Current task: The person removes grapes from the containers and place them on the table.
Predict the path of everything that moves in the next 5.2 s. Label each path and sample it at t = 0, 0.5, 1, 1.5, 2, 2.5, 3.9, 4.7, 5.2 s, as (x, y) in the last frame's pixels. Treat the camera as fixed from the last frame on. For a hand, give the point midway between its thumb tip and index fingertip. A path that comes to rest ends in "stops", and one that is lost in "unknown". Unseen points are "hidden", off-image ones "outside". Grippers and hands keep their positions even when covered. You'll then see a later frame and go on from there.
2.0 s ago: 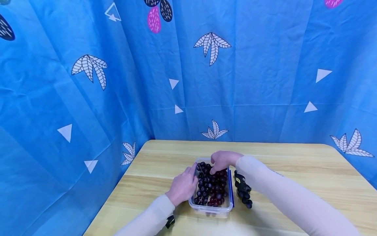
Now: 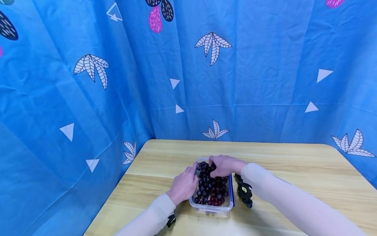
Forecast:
red grape bunch: (219, 186) (219, 185) (220, 181) (221, 175) (225, 170) (232, 166) (278, 187) (285, 192) (279, 186)
right hand: (208, 172) (209, 171) (211, 167) (212, 161) (217, 156) (225, 152) (269, 172) (274, 176) (266, 168)

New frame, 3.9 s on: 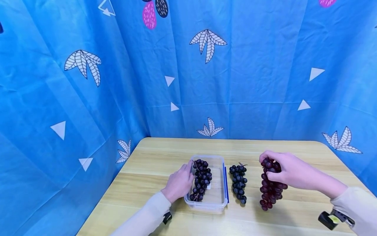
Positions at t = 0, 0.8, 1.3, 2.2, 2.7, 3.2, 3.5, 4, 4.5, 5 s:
right hand: (262, 168) (267, 173) (260, 165) (255, 161) (255, 161) (253, 160) (255, 157) (261, 159) (262, 163) (260, 166)

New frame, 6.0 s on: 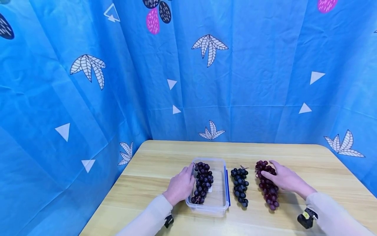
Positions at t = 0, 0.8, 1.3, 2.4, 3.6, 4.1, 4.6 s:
right hand: (265, 166) (248, 161) (231, 159) (204, 164) (196, 168) (199, 170) (198, 172)

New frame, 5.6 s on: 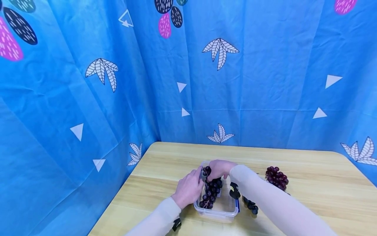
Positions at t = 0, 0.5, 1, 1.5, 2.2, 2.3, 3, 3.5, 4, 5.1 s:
dark purple grape bunch: (211, 186) (212, 187) (212, 187) (212, 187) (213, 187) (213, 187) (215, 186) (219, 183) (226, 174) (255, 164)
right hand: (207, 178) (207, 178) (208, 180) (207, 178) (205, 177) (206, 179) (210, 177) (215, 170) (220, 164) (248, 149)

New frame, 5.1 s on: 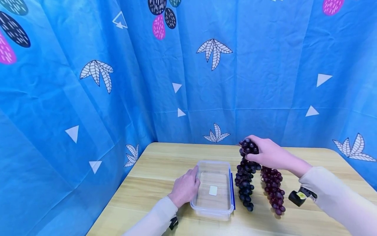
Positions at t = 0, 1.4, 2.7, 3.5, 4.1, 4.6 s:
dark purple grape bunch: (249, 162) (302, 178) (330, 199) (312, 193) (308, 189) (305, 188)
right hand: (242, 148) (292, 162) (315, 179) (302, 173) (296, 170) (291, 168)

